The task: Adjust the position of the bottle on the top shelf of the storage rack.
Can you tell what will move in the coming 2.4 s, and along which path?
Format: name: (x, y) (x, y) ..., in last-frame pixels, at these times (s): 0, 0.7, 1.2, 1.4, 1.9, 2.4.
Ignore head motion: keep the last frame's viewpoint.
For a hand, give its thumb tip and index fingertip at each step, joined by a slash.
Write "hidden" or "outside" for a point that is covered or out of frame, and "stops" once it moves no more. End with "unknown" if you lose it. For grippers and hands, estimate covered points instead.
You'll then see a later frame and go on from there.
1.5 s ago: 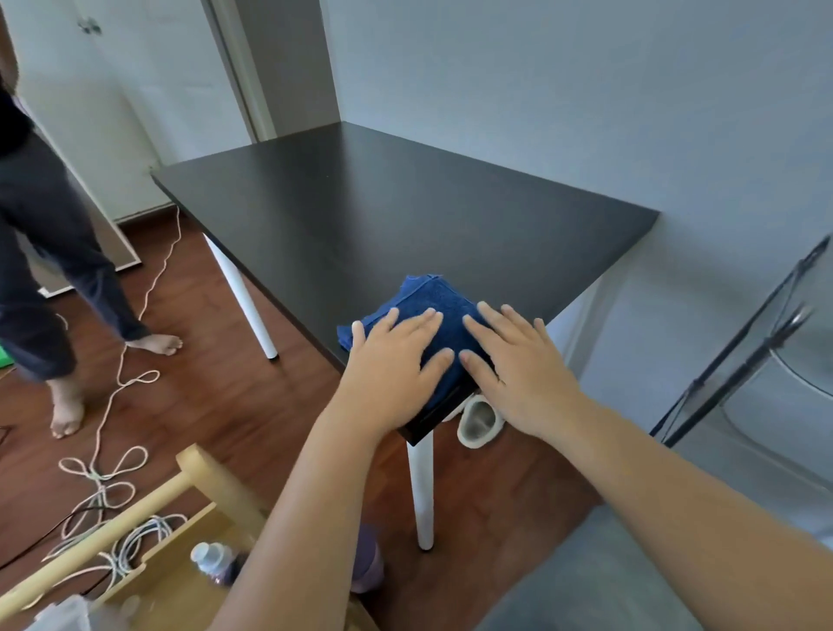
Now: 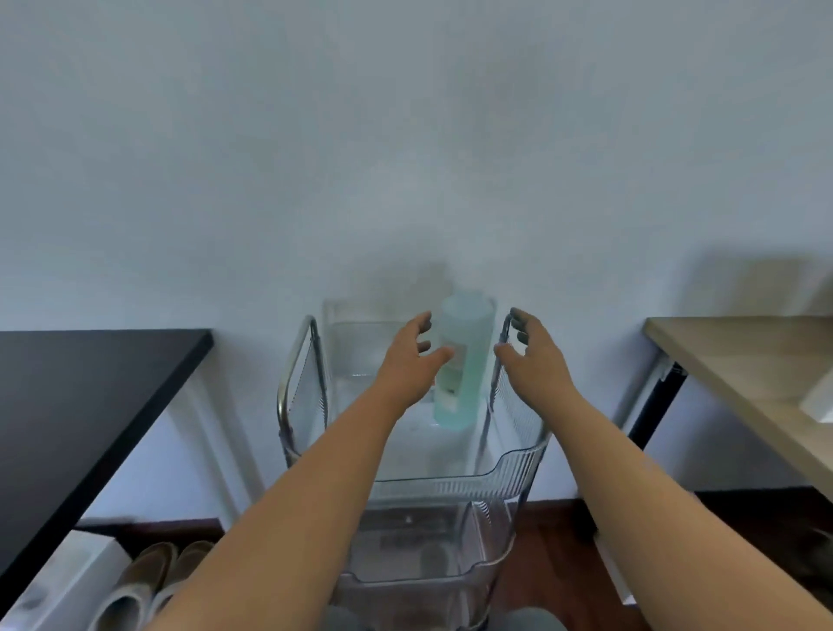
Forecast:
translucent bottle of pale green liquid: (461, 363) (465, 357) (456, 364) (437, 361) (351, 343) (344, 333)
left hand: (450, 344)/(427, 310) (459, 333)/(449, 300) (453, 335)/(432, 302) (435, 324)/(415, 293) (353, 312)/(340, 275) (334, 322)/(331, 273)
right hand: (500, 344)/(512, 310) (478, 332)/(487, 318) (464, 348)/(475, 317) (446, 338)/(458, 312) (363, 321)/(373, 301) (354, 319)/(361, 297)

